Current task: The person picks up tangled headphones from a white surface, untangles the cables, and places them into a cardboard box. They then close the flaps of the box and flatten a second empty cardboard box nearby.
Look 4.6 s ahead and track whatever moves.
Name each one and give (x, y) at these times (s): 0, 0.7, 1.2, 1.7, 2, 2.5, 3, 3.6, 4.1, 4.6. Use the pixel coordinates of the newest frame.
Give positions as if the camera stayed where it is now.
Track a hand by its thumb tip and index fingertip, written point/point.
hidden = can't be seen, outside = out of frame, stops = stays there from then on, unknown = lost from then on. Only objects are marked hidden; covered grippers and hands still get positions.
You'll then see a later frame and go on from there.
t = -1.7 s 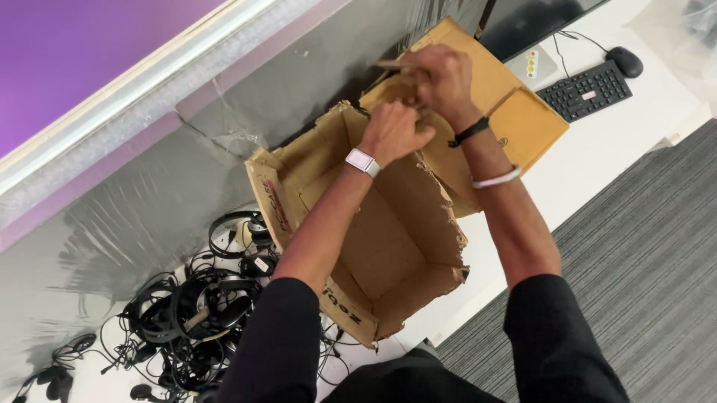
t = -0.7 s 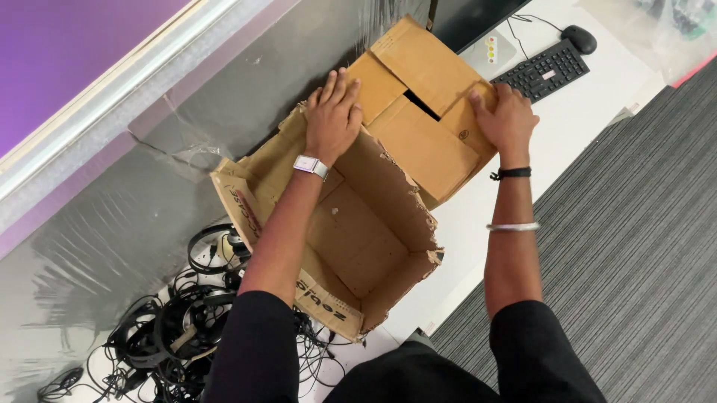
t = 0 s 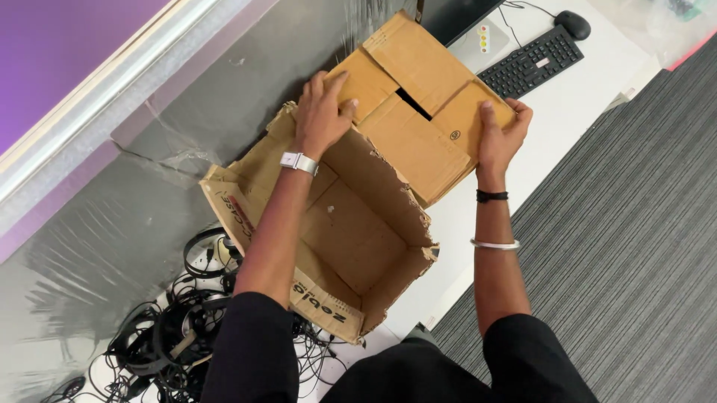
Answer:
orange-brown cardboard box with folded flaps: (421, 109) (421, 91) stops
open torn cardboard box: (325, 221) (315, 214) (322, 188) stops
silver and black headphones with purple headband: (193, 325) (193, 325) (193, 325) (193, 325) (193, 325) (193, 325) (204, 328) (195, 375) (209, 320) (243, 296)
left hand: (354, 103)/(344, 68) (271, 265)/(264, 247) (292, 247)/(283, 225) (254, 259)/(257, 243) (265, 300)/(266, 295) (241, 339)/(230, 333) (221, 314)/(200, 312) (181, 362)/(134, 369) (286, 350)/(258, 334) (241, 352)/(253, 345)
right hand: (488, 102)/(506, 103) (410, 251)/(448, 216) (409, 243)/(433, 211) (422, 252)/(463, 212) (339, 347)/(333, 335) (294, 301)/(294, 295) (316, 305)/(314, 293) (263, 308)/(260, 285) (270, 286)/(255, 284) (307, 270)/(281, 261)

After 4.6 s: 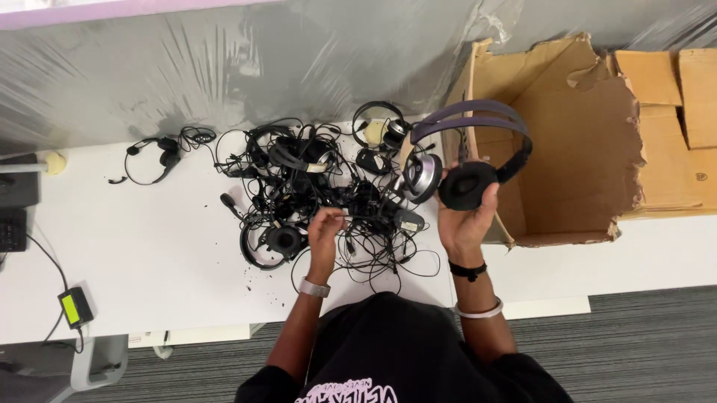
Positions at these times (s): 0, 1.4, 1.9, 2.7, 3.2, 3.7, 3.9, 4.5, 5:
silver and black headphones with purple headband: (465, 157) (370, 171) (383, 188) (379, 197) (367, 163) (326, 157) (323, 158) (306, 159) (303, 159)
left hand: (340, 214)/(350, 216) (245, 249)/(276, 255) (263, 180)/(245, 170) (258, 165)/(258, 163) (333, 165)/(351, 165) (294, 153)/(307, 158) (293, 152)/(305, 157) (274, 165)/(286, 166) (277, 181)/(297, 179)
right hand: (498, 184)/(474, 164) (378, 196)/(404, 168) (391, 220)/(397, 191) (388, 232)/(396, 197) (399, 207)/(412, 140) (392, 210)/(394, 193) (397, 214)/(389, 191) (397, 206)/(395, 204) (420, 163)/(405, 153)

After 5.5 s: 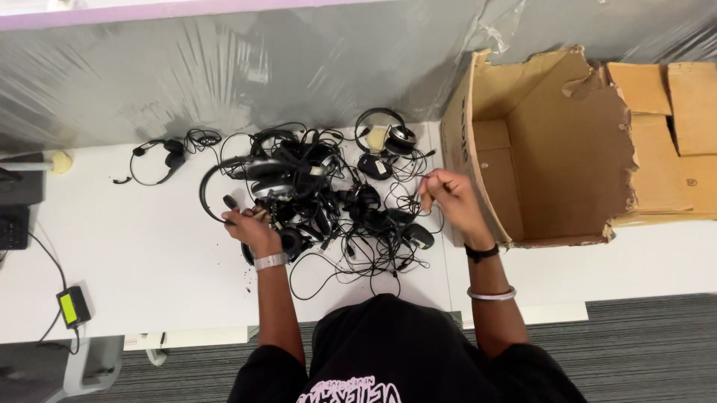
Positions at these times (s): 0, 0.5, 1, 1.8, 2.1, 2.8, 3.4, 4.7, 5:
silver and black headphones with purple headband: (255, 188) (291, 203) stops
left hand: (222, 213)/(240, 208) (330, 208)/(318, 199) (393, 180)/(399, 181) (349, 170)/(362, 180) (371, 167)/(385, 177) (410, 211)/(403, 202) (365, 212)/(351, 203) (270, 185)/(281, 187) (428, 276)/(468, 268)
right hand: (431, 178)/(423, 193) (392, 172)/(381, 181) (390, 207)/(405, 186) (420, 191)/(420, 188) (383, 213)/(395, 192) (428, 175)/(424, 173) (523, 183)/(508, 183) (438, 237)/(448, 253) (444, 203)/(409, 210)

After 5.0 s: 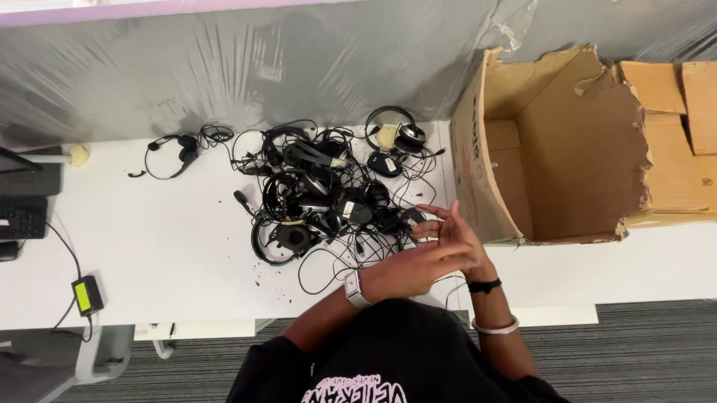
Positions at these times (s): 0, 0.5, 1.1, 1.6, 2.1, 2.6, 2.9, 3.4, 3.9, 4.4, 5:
silver and black headphones with purple headband: (299, 196) (299, 196) (299, 196) (299, 196) (322, 208) (383, 224) (394, 236) (394, 241) (403, 243) (389, 246) (398, 248)
left hand: (435, 273)/(476, 265) (337, 214)/(319, 199) (355, 215)/(354, 213) (346, 207)/(347, 205) (377, 207)/(376, 199) (374, 199)/(372, 202) (386, 194)/(377, 195) (405, 191)/(409, 195) (431, 227)/(433, 208) (396, 147)/(416, 144) (397, 164)/(414, 182)
right hand: (452, 201)/(417, 207) (424, 228)/(429, 218) (374, 215)/(373, 208) (364, 214)/(367, 212) (390, 208)/(389, 208) (412, 225)/(414, 221) (421, 219)/(418, 218) (419, 211)/(416, 219) (432, 198)/(414, 169) (428, 212)/(418, 226) (443, 211)/(426, 158)

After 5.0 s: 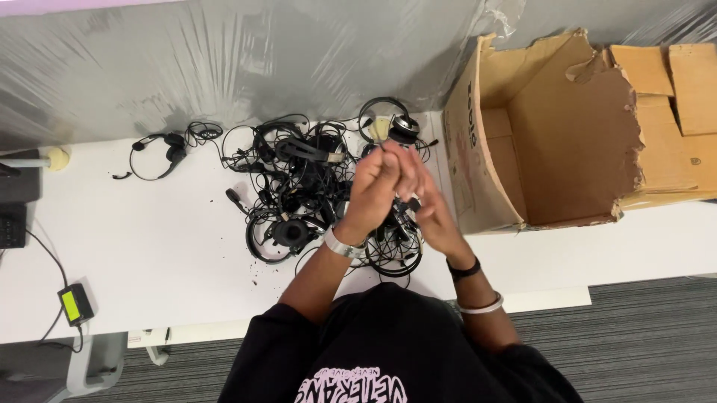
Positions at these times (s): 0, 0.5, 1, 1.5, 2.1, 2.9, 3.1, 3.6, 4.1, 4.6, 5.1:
silver and black headphones with purple headband: (393, 241) (392, 239) (391, 239) (348, 219) (322, 208) (328, 264) (326, 253) (371, 201) (371, 235) (369, 236) (369, 226)
left hand: (389, 157)/(407, 175) (262, 104)/(272, 93) (377, 247)/(360, 241) (330, 195)/(328, 187) (312, 176)/(313, 159) (331, 228)/(333, 225) (317, 218)/(318, 217) (374, 230)/(361, 180) (386, 211)/(383, 211) (390, 210)/(382, 214) (359, 193)/(364, 213)
right hand: (437, 204)/(418, 151) (420, 184)/(412, 190) (393, 228)/(389, 203) (426, 196)/(423, 187) (407, 199)/(392, 183) (418, 170)/(410, 166) (404, 215)/(389, 196) (410, 199)/(407, 202) (400, 225)/(397, 196) (414, 202)/(416, 194) (433, 191)/(438, 179)

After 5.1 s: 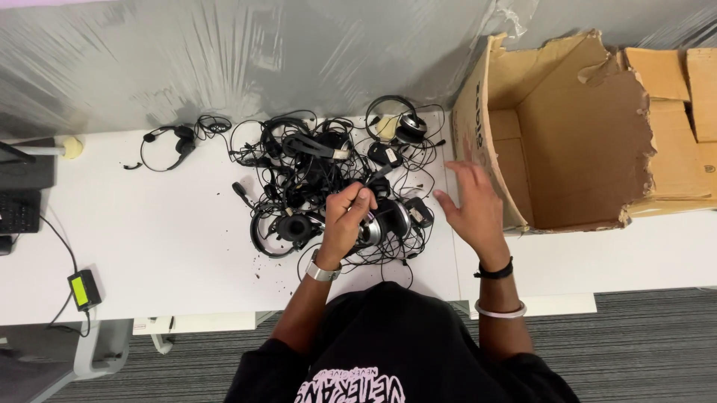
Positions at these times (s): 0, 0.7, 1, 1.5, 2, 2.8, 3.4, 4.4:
silver and black headphones with purple headband: (375, 222) (386, 198) (397, 180) (403, 174) (405, 181) (375, 215) (370, 218) (362, 211)
left hand: (367, 189)/(371, 209) (372, 184)/(373, 168) (389, 204)/(373, 194) (390, 214)/(386, 204) (370, 201)/(358, 186) (374, 186)/(366, 168) (339, 180)/(351, 182) (327, 178)/(333, 178)
right hand: (441, 188)/(447, 177) (407, 212)/(407, 197) (418, 200)/(419, 186) (431, 191)/(425, 180) (431, 206)/(429, 191) (410, 215)/(402, 227) (429, 199)/(414, 202) (399, 223)/(396, 199)

